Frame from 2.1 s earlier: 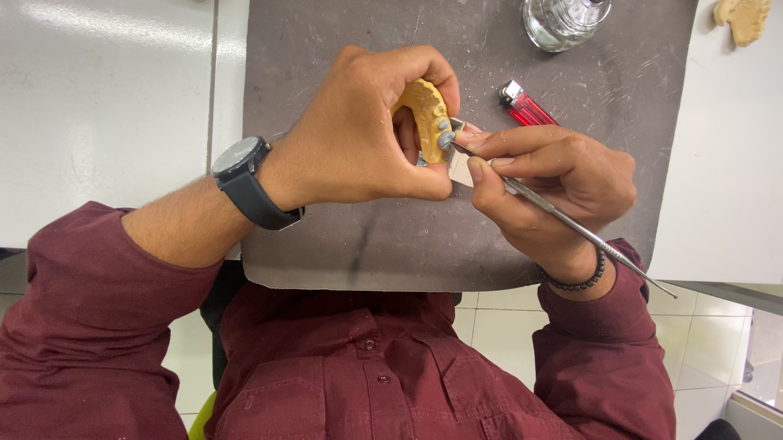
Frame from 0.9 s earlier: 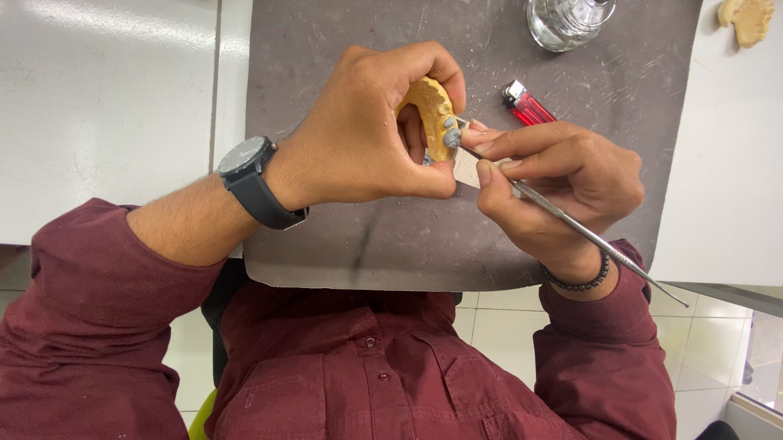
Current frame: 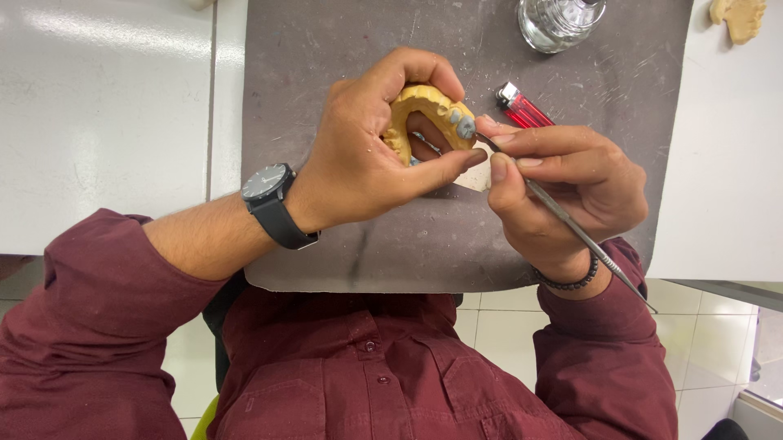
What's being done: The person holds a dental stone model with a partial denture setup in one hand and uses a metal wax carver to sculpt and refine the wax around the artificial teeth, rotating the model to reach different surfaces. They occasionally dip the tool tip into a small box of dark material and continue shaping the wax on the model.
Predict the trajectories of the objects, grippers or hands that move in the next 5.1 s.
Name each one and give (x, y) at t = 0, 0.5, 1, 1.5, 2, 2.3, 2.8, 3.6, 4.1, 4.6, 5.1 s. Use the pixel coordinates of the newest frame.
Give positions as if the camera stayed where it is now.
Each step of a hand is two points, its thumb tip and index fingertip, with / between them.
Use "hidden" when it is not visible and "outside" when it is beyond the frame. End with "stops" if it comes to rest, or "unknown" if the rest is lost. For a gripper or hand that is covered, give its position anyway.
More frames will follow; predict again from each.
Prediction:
yellow dental stone model with blue-grey wax teeth: (427, 111) (434, 113) (432, 114) (430, 114) (430, 115) (431, 115) (435, 127) (430, 137) (431, 152) stops
metal wax carver: (566, 219) (570, 211) (567, 215) (569, 216) (567, 218) (573, 222) (615, 192) (567, 166) (555, 204) (539, 224) (539, 224)
left hand: (476, 159)/(450, 99) (466, 145)/(461, 97) (462, 142)/(458, 101) (462, 143)/(458, 102) (462, 145)/(457, 103) (462, 145)/(458, 102) (462, 159)/(464, 106) (464, 143)/(463, 79) (470, 168)/(450, 117) (470, 178)/(450, 122) (475, 177)/(460, 117)
right hand: (495, 152)/(528, 157) (502, 144)/(536, 153) (499, 144)/(529, 157) (498, 145)/(526, 157) (499, 148)/(530, 157) (498, 146)/(532, 158) (580, 126)/(575, 84) (519, 121)/(532, 104) (476, 159)/(507, 153) (464, 165)/(499, 172) (461, 170)/(494, 175)

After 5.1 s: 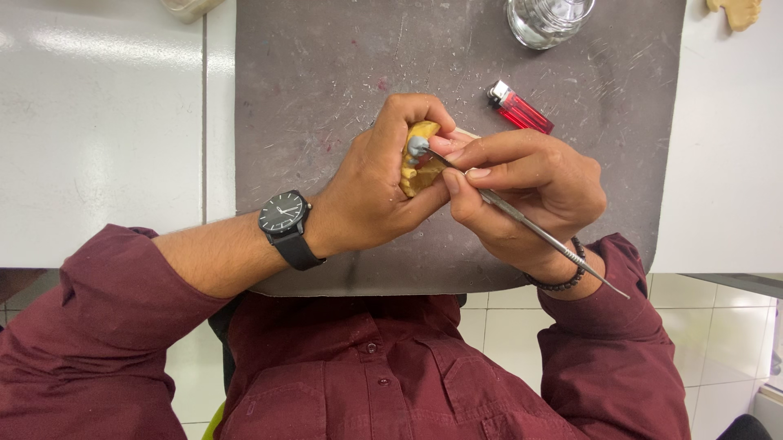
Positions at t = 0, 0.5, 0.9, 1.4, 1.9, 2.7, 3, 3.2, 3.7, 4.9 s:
yellow dental stone model with blue-grey wax teeth: (420, 156) (413, 165) (411, 145) (416, 121) (424, 146) (407, 109) (423, 96) (432, 105) (430, 123) (426, 92)
metal wax carver: (529, 222) (608, 183) (649, 182) (492, 108) (458, 117) (458, 117) (458, 117) (468, 121) (567, 25) (614, 121)
left hand: (464, 177)/(445, 118) (462, 190)/(454, 149) (448, 161)/(440, 112) (448, 133)/(463, 90) (439, 160)/(455, 125) (424, 129)/(438, 82) (441, 112)/(450, 64) (450, 119)/(462, 69) (448, 134)/(463, 80) (451, 102)/(461, 52)
right hand: (449, 171)/(481, 175) (561, 124)/(553, 84) (614, 123)/(541, 102) (477, 103)/(497, 68) (506, 74)/(507, 61) (507, 76)/(516, 45) (486, 106)/(498, 87) (480, 136)/(485, 119) (564, 50)/(547, 69) (525, 84)/(538, 59)

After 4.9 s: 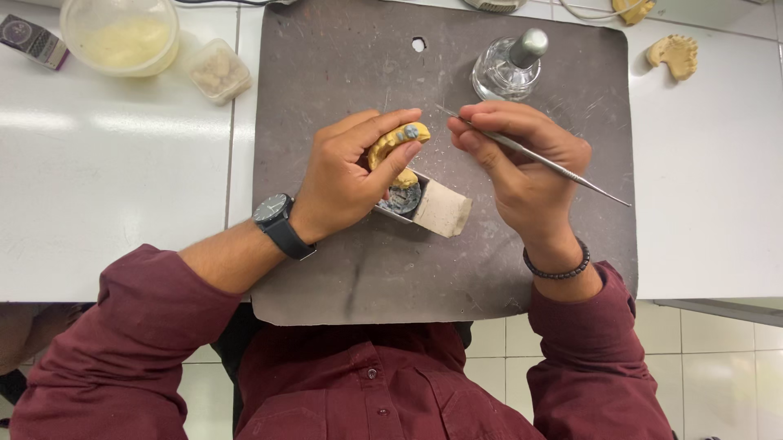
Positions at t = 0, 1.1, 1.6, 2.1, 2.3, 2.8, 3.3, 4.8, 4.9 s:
yellow dental stone model with blue-grey wax teeth: (395, 144) (396, 176) (396, 177) (399, 178) (393, 171) (396, 173) (394, 173) (384, 183) (383, 183)
metal wax carver: (533, 156) (516, 215) (510, 219) (527, 201) (523, 210) (518, 214) (514, 208) (496, 234) (494, 234)
left hand: (416, 150)/(419, 114) (418, 180)/(425, 151) (420, 181)/(426, 151) (423, 187)/(431, 156) (424, 183)/(424, 160) (431, 191)/(428, 156) (429, 180)/(430, 149) (407, 212)/(410, 186) (407, 211)/(410, 186)
right hand: (470, 135)/(476, 116) (445, 177)/(468, 176) (440, 181)/(464, 181) (461, 173)/(483, 165) (451, 182)/(474, 176) (453, 180)/(477, 176) (450, 172)/(476, 169) (423, 199)/(448, 200) (420, 200)/(445, 201)

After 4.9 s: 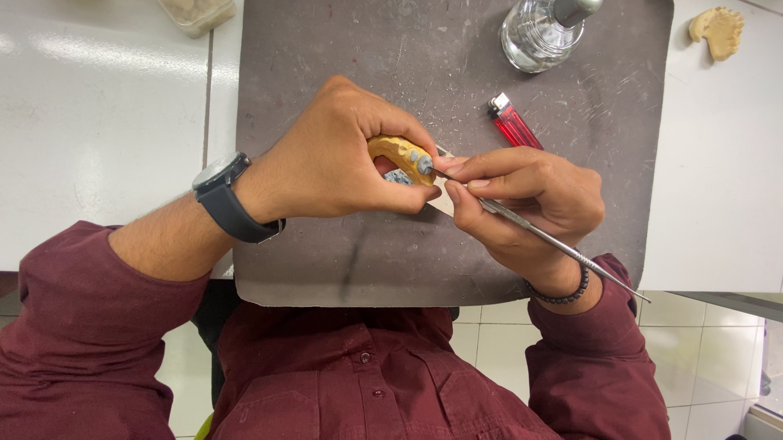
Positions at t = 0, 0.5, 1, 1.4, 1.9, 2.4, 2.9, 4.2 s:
left hand: (429, 193)/(434, 163) (431, 194)/(434, 165) (429, 194)/(435, 163) (427, 194)/(434, 167) (428, 198)/(433, 167) (427, 200)/(435, 170) (424, 205)/(427, 177) (425, 211)/(427, 183)

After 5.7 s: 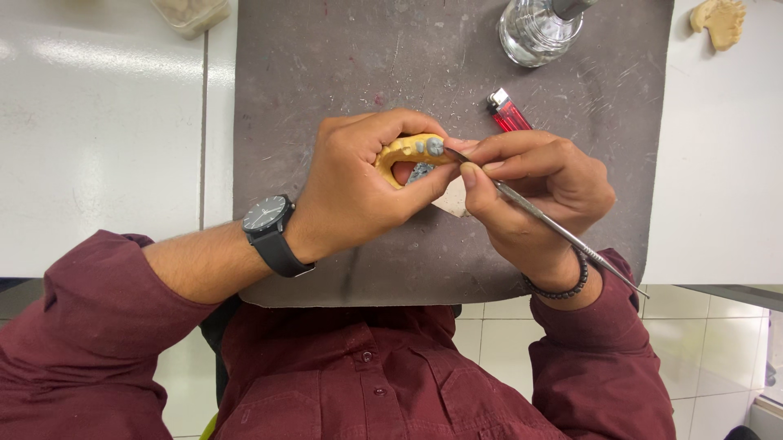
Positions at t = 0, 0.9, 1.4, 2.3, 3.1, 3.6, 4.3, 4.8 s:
yellow dental stone model with blue-grey wax teeth: (410, 152) (409, 154) (410, 155) (411, 156) (410, 157) (409, 159) (412, 159) (414, 170)
metal wax carver: (546, 220) (549, 223) (550, 227) (544, 230) (549, 227) (542, 224) (554, 229) (568, 228)
left hand: (454, 167)/(447, 142) (450, 170)/(448, 141) (448, 172)/(445, 140) (445, 174)/(448, 143) (445, 177)/(447, 149) (441, 183)/(440, 159) (443, 180)/(442, 155) (447, 201)/(450, 171)
right hand: (467, 168)/(498, 169) (462, 171)/(491, 169) (461, 171)/(492, 173) (460, 175)/(490, 176) (461, 176)/(495, 173) (453, 175)/(482, 174) (469, 180)/(501, 177) (493, 178)/(524, 172)

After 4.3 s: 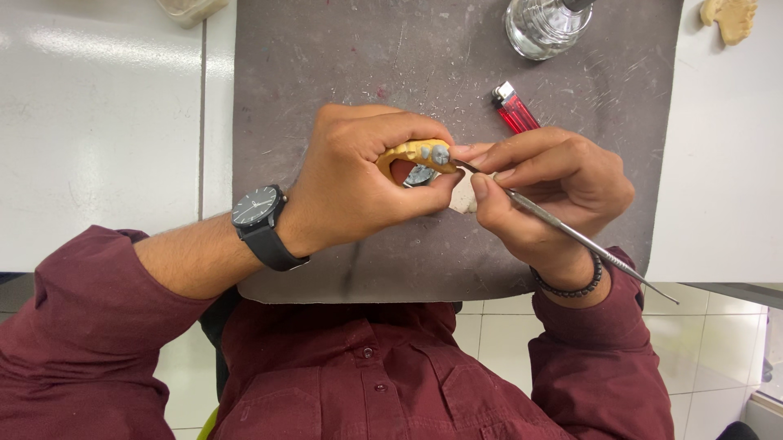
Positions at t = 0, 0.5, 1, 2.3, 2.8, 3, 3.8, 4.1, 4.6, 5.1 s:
yellow dental stone model with blue-grey wax teeth: (417, 154) (420, 166) (416, 164) (415, 163) (416, 163) (419, 165) (416, 183) (405, 184) stops
metal wax carver: (563, 227) (578, 226) (563, 235) (562, 235) (569, 241) (583, 230) (574, 216) (562, 221) stops
left hand: (449, 177)/(449, 151) (453, 198)/(457, 168) (449, 193)/(455, 162) (450, 193)/(455, 163) (451, 194)/(456, 164) (452, 185)/(453, 157) (432, 215)/(431, 189) (417, 224)/(418, 196) stops
right hand: (476, 176)/(509, 174) (501, 174)/(533, 169) (466, 184)/(497, 184) (463, 182)/(498, 181) (471, 184)/(502, 188) (502, 169)/(531, 169) (460, 187)/(485, 184) (453, 190)/(477, 193) stops

